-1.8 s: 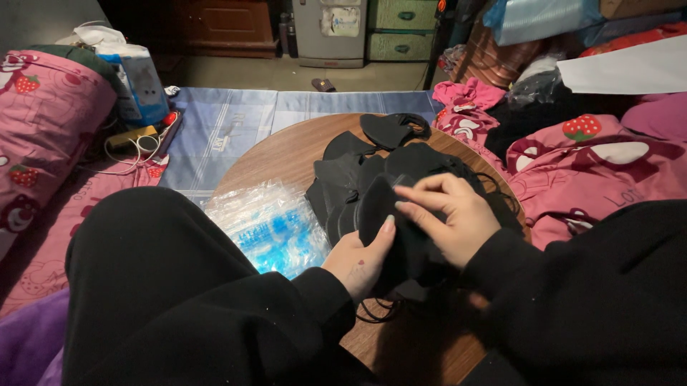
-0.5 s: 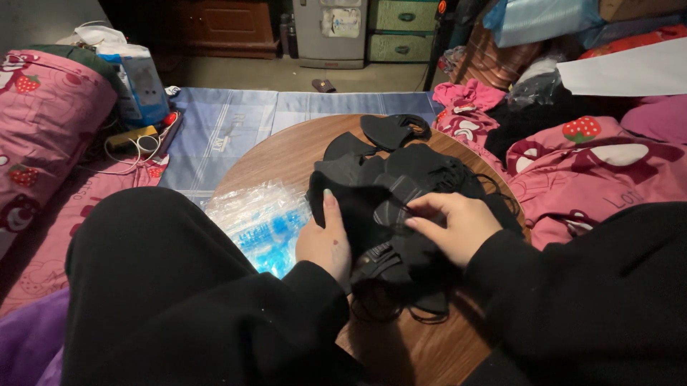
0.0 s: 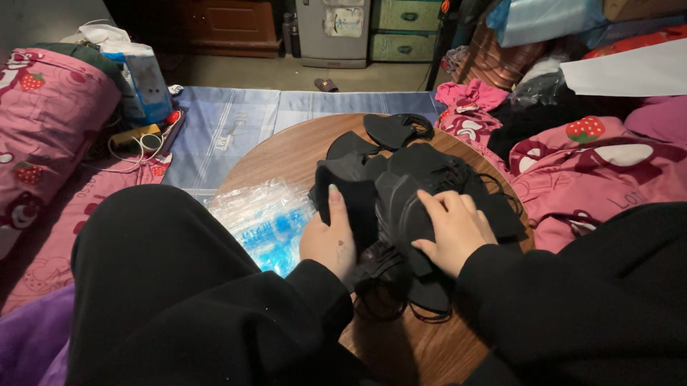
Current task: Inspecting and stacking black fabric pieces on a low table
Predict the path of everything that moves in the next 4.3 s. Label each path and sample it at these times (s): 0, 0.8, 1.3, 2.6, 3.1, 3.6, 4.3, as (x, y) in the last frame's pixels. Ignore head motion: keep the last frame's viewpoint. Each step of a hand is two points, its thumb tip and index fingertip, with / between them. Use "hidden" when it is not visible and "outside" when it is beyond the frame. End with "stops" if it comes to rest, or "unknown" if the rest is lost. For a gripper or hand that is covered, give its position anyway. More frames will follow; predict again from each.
stack of black fabric masks: (354, 218) (370, 223) (378, 235) (392, 235) (399, 249) (396, 254) (375, 234)
black fabric mask: (423, 234) (428, 230) (462, 175) hidden hidden hidden hidden
left hand: (338, 185)/(344, 214) (351, 193)/(360, 222) (366, 208)/(371, 239) (411, 225)/(402, 248) (412, 243)/(405, 270) (405, 247)/(396, 275) (352, 207)/(350, 244)
right hand: (418, 246)/(420, 197) (433, 231)/(437, 196) (470, 162)/(486, 159) (404, 213)/(394, 191) (391, 229)/(387, 177) (387, 234)/(373, 207) (399, 238)/(396, 205)

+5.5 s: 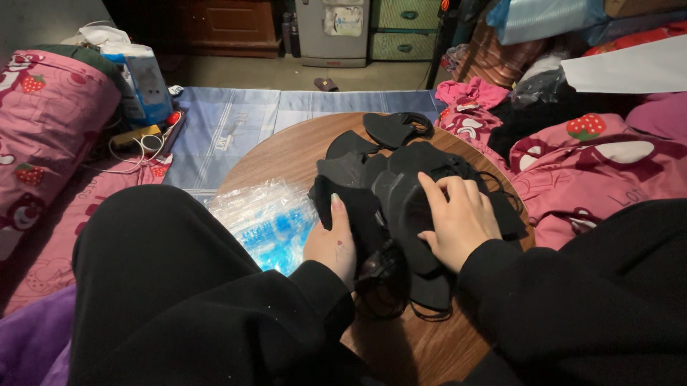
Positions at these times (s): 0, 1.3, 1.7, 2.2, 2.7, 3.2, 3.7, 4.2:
stack of black fabric masks: (357, 223) (363, 227) (366, 222) (372, 224) (392, 237) (396, 243) (398, 244) (398, 252)
black fabric mask: (423, 225) (422, 184) (406, 214) (406, 227) hidden hidden hidden hidden
left hand: (337, 192)/(343, 218) (351, 198)/(354, 228) (375, 196)/(368, 230) (394, 203)/(387, 238) (410, 230)/(400, 255) (408, 236)/(399, 265) (408, 236)/(401, 264) (405, 246)/(396, 274)
right hand: (424, 237)/(424, 177) (436, 160)/(444, 168) (422, 192)/(420, 188) (409, 204)/(406, 189) (400, 217)/(393, 200) (401, 217)/(387, 201) (403, 214)/(393, 201) (393, 220)/(385, 189)

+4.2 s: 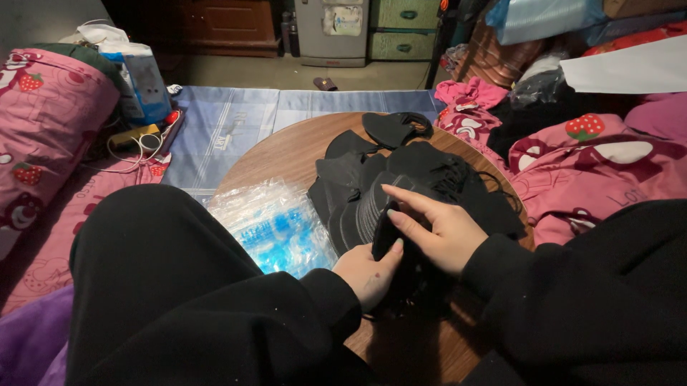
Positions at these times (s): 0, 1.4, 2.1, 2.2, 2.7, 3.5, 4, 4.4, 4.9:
left hand: (404, 245)/(395, 273) (402, 248)/(393, 273) (402, 250)/(394, 276) (402, 250)/(394, 277) (402, 252)/(393, 278) (402, 254)/(393, 274) (400, 255)/(391, 272) (400, 258)/(391, 273) (398, 263)/(388, 277)
right hand: (392, 219)/(384, 188) (392, 224)/(383, 203) (388, 223)/(375, 204) (386, 223)/(375, 204) (385, 225)/(374, 211) (384, 226)/(375, 213) stops

